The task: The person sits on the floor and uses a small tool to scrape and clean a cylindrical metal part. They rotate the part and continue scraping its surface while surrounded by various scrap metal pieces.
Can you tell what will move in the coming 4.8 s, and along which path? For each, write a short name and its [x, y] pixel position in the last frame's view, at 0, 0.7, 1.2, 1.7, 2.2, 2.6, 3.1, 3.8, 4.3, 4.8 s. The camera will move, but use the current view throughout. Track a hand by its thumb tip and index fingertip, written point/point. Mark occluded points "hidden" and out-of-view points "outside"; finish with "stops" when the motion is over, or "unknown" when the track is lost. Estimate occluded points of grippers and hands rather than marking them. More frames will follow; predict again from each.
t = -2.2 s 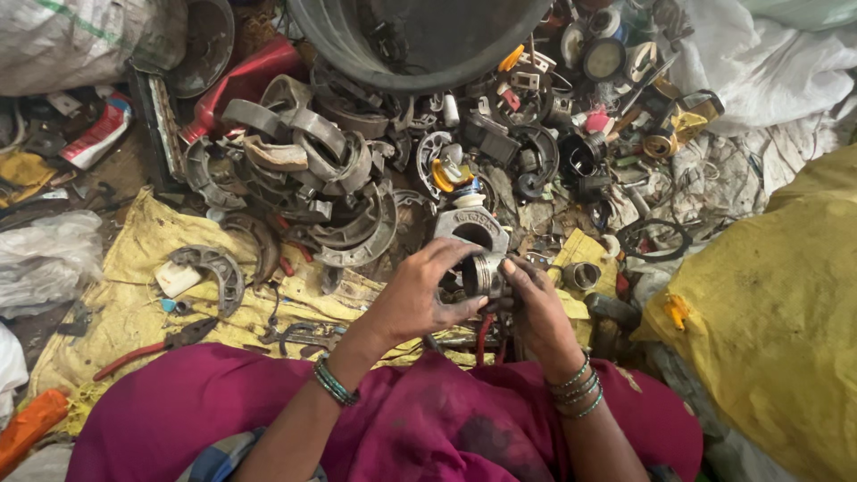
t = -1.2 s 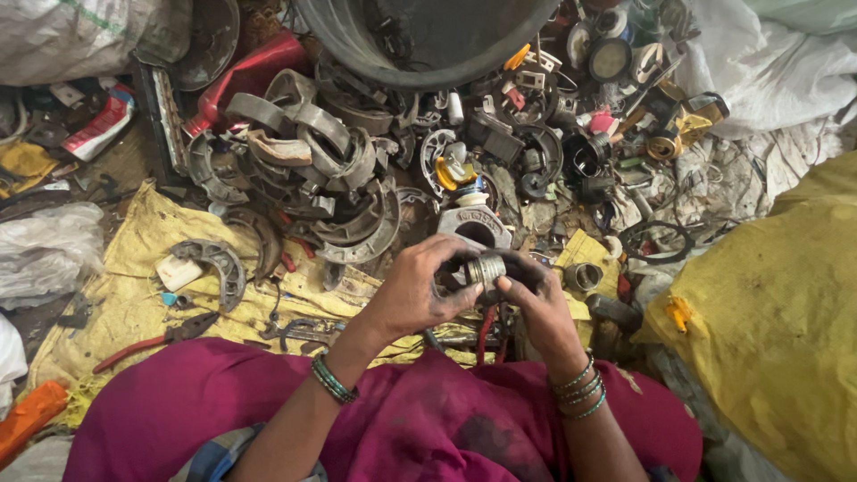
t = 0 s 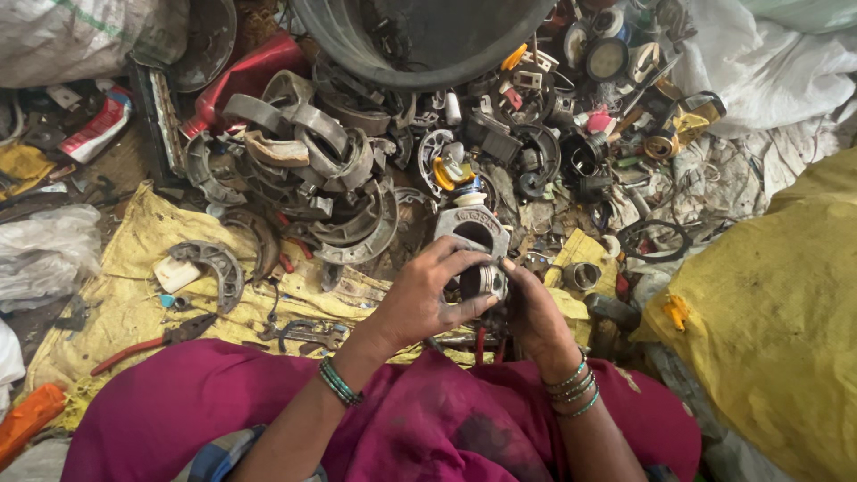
left hand: [494, 303]/[487, 259] [485, 287]/[480, 260] [484, 315]/[497, 253] [473, 311]/[482, 252] [477, 305]/[488, 272] [478, 300]/[481, 282] [483, 292]/[477, 249] [478, 308]/[481, 259] [472, 305]/[481, 259] [469, 300]/[482, 260]

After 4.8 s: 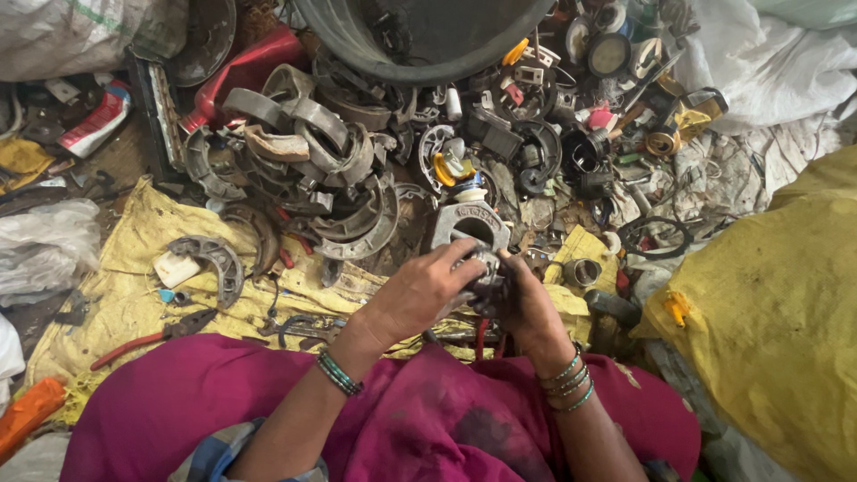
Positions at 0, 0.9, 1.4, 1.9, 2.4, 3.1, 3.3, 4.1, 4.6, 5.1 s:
grooved cylindrical metal piston: [485, 273] [483, 273] [479, 271] [479, 273] [479, 274] [474, 275] [469, 274] [463, 283] [473, 286] [484, 280]
left hand: [470, 298]/[484, 258] [484, 305]/[479, 244] [486, 297]/[478, 241] [487, 296]/[475, 245] [483, 301]/[478, 243] [484, 294]/[471, 247] [478, 276]/[465, 249] [458, 298]/[447, 278] [461, 300]/[451, 284] [456, 266]/[459, 243]
right hand: [509, 254]/[487, 259] [515, 255]/[488, 257] [510, 256]/[485, 262] [507, 254]/[482, 260] [503, 253]/[481, 262] [499, 256]/[475, 262] [495, 262]/[475, 258] [477, 280]/[469, 270] [478, 281]/[479, 262] [508, 274]/[489, 254]

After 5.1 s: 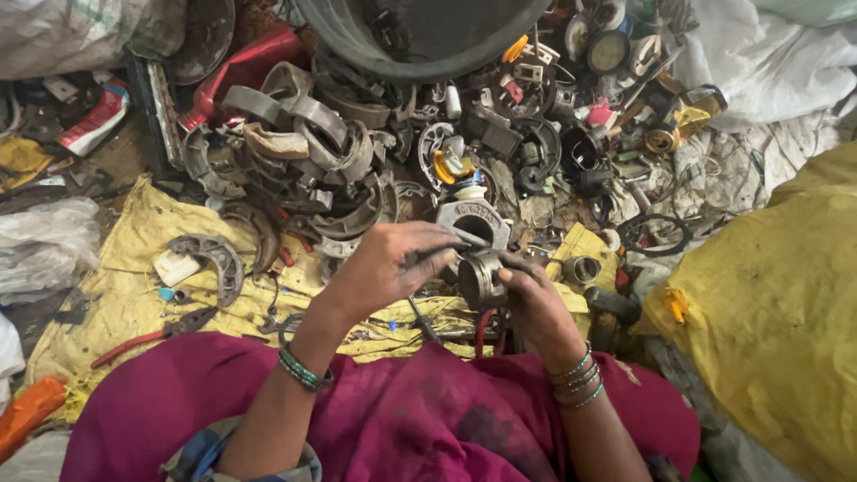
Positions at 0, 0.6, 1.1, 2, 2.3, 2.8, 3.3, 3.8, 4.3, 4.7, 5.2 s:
grooved cylindrical metal piston: [483, 278] [484, 273] [499, 297] [495, 292] [490, 294] [492, 290] [490, 288] [480, 280] [483, 258] [485, 273] [480, 280]
left hand: [455, 264]/[458, 241] [483, 298]/[485, 252] [475, 297]/[480, 278] [476, 298]/[476, 279] [488, 289]/[475, 268] [481, 278]/[469, 268] [477, 265]/[465, 255] [470, 259]/[463, 251] [459, 250]/[465, 245] [471, 279]/[470, 255] [464, 270]/[476, 255]
right hand: [507, 272]/[488, 252] [497, 288]/[486, 253] [510, 275]/[489, 284] [513, 260]/[493, 263] [507, 265]/[486, 265] [506, 262]/[485, 278] [514, 267]/[487, 272] [501, 252]/[472, 263] [511, 249]/[481, 240] [506, 251]/[472, 260] [501, 256]/[470, 270]

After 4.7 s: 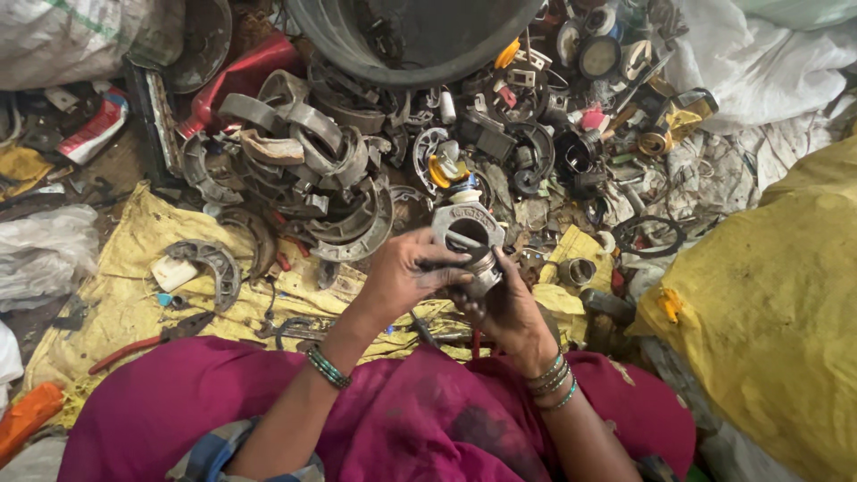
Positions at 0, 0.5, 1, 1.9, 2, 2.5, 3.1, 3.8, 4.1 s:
grooved cylindrical metal piston: [479, 273] [475, 280] [468, 277] [488, 272] [487, 273] [486, 272] [467, 295] [498, 269] [481, 277]
left hand: [465, 279]/[464, 255] [458, 270]/[471, 255] [456, 266]/[457, 253] [455, 267]/[455, 262] [455, 267]/[454, 261] [446, 275]/[449, 269] [434, 270]/[442, 263] [466, 280]/[467, 269] [445, 273]/[458, 260]
right hand: [500, 251]/[468, 261] [495, 256]/[466, 270] [500, 259]/[468, 262] [463, 291]/[481, 247] [464, 291]/[478, 252] [473, 290]/[487, 251] [471, 297]/[471, 280] [479, 299]/[487, 247] [458, 306]/[497, 221]

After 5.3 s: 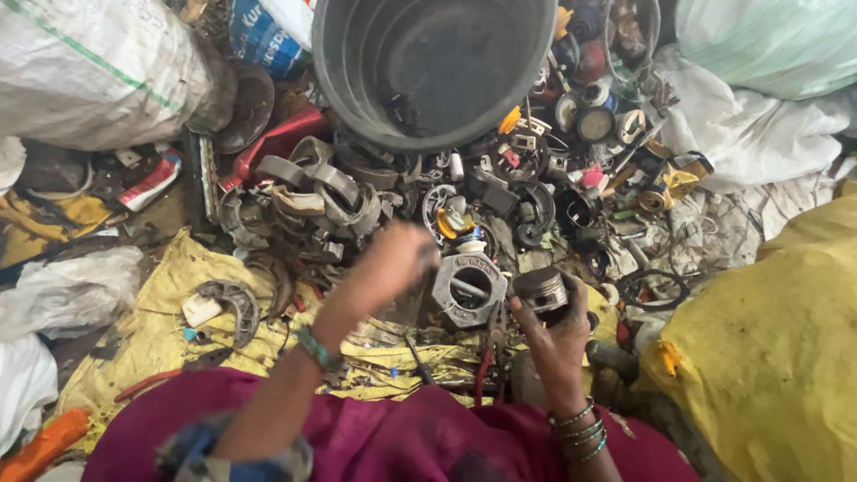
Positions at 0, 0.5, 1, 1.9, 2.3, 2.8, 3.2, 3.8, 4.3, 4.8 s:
grooved cylindrical metal piston: [541, 292] [515, 296] [493, 331] [492, 335] [489, 329] [485, 329] [483, 336] [483, 315] [479, 318] [492, 333]
left hand: [434, 261]/[428, 260] [471, 308]/[469, 252] [483, 364]/[491, 297] [486, 364]/[494, 309] [484, 358]/[483, 297] [489, 347]/[482, 299] [480, 313]/[479, 297] [483, 334]/[476, 289] [484, 343]/[481, 289] [478, 366]/[497, 310]
right hand: [515, 300]/[549, 275] [550, 294]/[516, 283] [525, 307]/[487, 311] [521, 310]/[494, 314] [519, 311]/[492, 313] [512, 312]/[490, 314] [503, 314]/[480, 321] [517, 311]/[488, 308] stops

